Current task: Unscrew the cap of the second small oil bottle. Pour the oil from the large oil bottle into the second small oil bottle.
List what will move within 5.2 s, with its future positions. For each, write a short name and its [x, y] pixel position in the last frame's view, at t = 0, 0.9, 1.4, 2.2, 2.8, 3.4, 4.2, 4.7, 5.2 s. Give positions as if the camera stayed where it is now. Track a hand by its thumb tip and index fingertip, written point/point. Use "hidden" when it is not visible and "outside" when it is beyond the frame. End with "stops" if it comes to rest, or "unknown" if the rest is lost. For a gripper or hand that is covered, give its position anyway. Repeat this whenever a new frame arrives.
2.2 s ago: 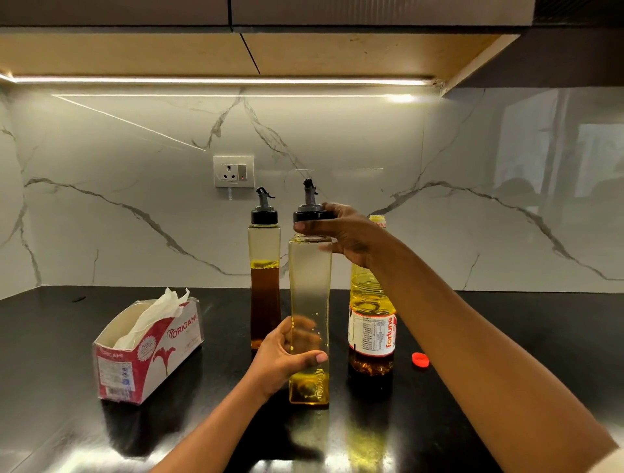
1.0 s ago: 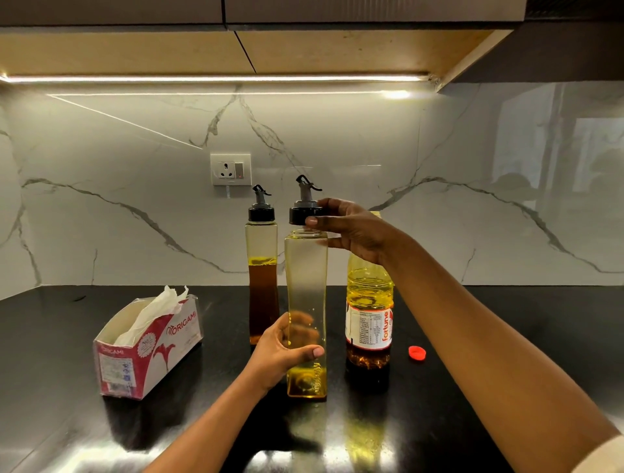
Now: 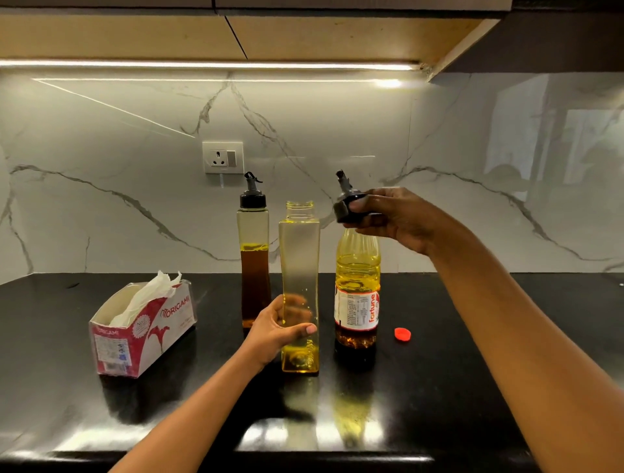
black pour-spout cap: [350, 202] [406, 347] stops
large Fortune oil bottle: [358, 280] [358, 280] [357, 278] [356, 258] [384, 209] [382, 200] [379, 185] [380, 181] [381, 179]
right hand: [353, 206]/[346, 201] [407, 363]/[406, 316] [343, 216]/[352, 217] [331, 192]/[338, 205] [317, 188]/[329, 185] [314, 190]/[323, 189] stops

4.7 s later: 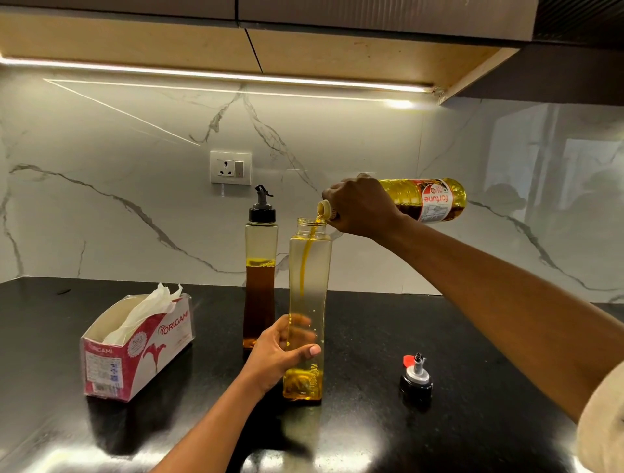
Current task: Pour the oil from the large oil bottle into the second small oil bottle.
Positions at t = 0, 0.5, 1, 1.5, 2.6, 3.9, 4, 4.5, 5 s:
large Fortune oil bottle: [396, 202] [397, 199] [398, 194] [398, 191] [397, 183] [396, 174] [396, 173] [396, 170] [395, 165]
right hand: [325, 209]/[335, 207] [326, 208]/[335, 204] [323, 205]/[331, 200] [322, 204]/[329, 198] [325, 208]/[331, 201] [324, 207]/[328, 199] stops

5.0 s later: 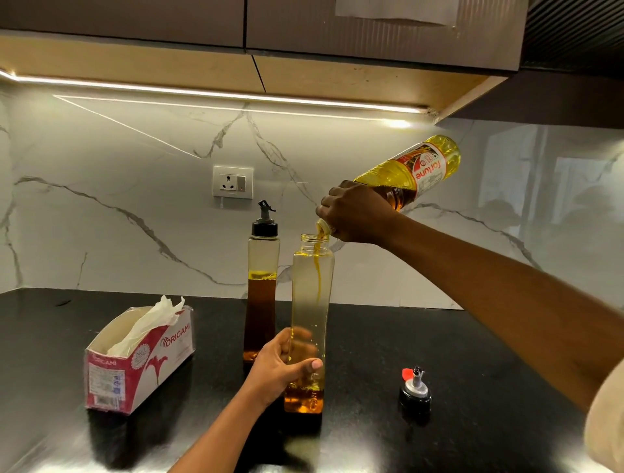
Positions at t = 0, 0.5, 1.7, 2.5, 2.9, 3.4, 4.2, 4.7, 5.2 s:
large Fortune oil bottle: [393, 183] [391, 180] [386, 172] [383, 169] [382, 167] [380, 166] [369, 165] [363, 162] [361, 162]

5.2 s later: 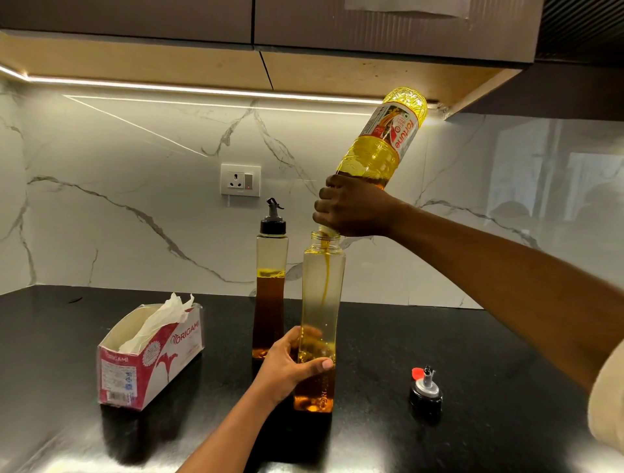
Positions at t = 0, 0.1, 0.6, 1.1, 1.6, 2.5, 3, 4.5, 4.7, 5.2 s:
large Fortune oil bottle: [371, 158] [372, 157] [370, 156] [368, 156] [368, 157] [364, 153] [361, 152] [357, 150] stops

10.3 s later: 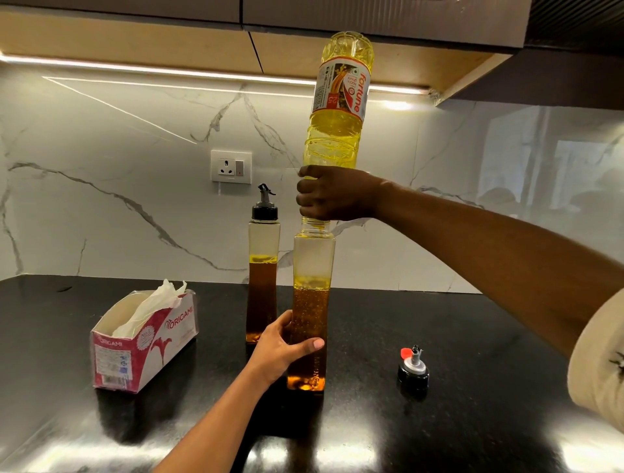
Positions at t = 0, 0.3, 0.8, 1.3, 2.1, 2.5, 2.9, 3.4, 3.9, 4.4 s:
large Fortune oil bottle: [334, 128] [334, 128] [335, 120] [340, 99] [338, 95] [330, 114] [341, 133] [347, 141] [349, 144] [385, 195]
right hand: [333, 201]/[318, 199] [336, 202]/[318, 198] [336, 194]/[318, 193] [330, 179]/[318, 178] [324, 172]/[314, 173] [324, 186]/[313, 188] [329, 197]/[324, 197] [323, 209]/[314, 203] [327, 209]/[313, 203] [331, 228]/[329, 215]

